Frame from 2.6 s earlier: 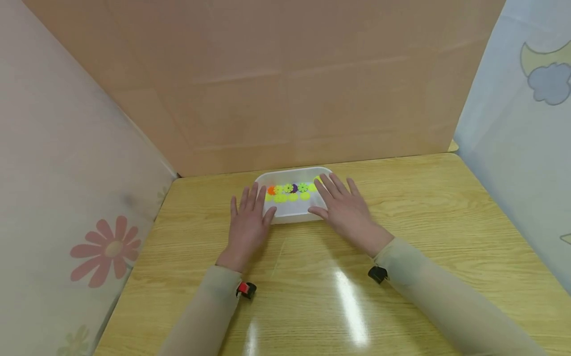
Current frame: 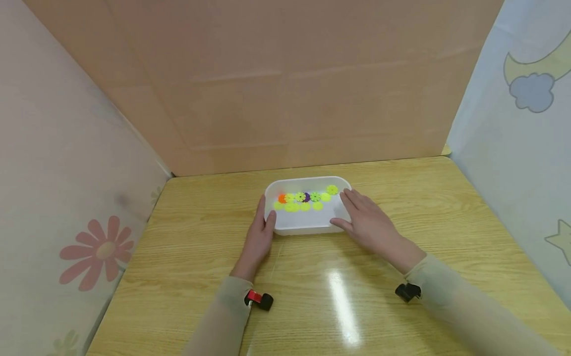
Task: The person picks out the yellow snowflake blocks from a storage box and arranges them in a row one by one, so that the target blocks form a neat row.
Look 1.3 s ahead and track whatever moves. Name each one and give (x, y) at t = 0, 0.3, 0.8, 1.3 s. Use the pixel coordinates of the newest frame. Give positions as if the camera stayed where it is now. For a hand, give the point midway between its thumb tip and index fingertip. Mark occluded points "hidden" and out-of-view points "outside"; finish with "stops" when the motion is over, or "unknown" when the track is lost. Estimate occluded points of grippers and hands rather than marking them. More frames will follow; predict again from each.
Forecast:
right hand: (343, 208) (343, 204) (332, 200) (330, 200)

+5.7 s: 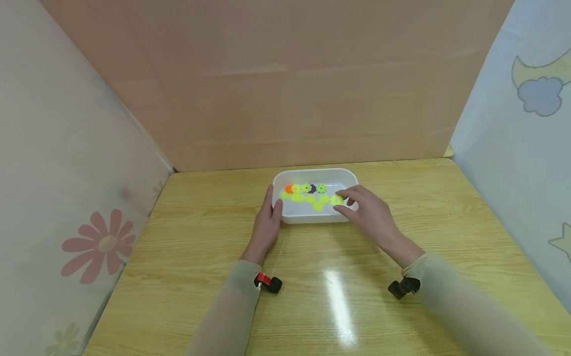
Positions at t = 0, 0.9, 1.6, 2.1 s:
yellow snowflake block: (336, 200) (297, 244) (291, 252) (291, 253)
right hand: (341, 203) (300, 249) (294, 256) (301, 241)

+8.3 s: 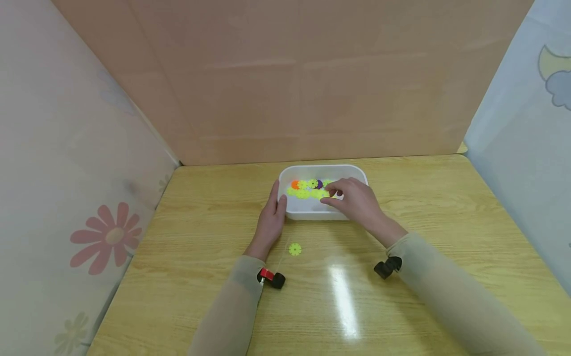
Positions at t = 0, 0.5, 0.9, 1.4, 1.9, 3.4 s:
yellow snowflake block: (324, 194) (322, 215) (317, 230) (313, 243) (311, 247) (310, 248)
right hand: (329, 199) (327, 219) (322, 234) (318, 247) (316, 251) (338, 194)

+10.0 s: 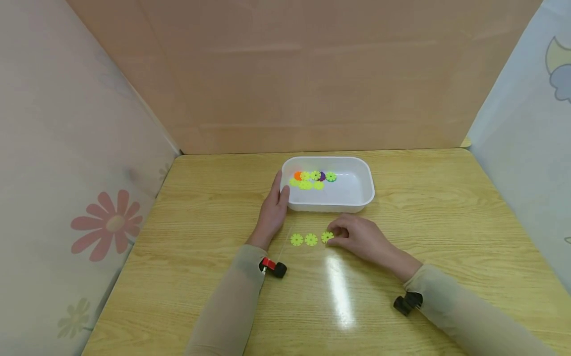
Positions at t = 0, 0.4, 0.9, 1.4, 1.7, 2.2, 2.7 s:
right hand: (332, 240) (331, 240) (331, 241) (330, 242) (332, 234) (339, 186) (336, 172)

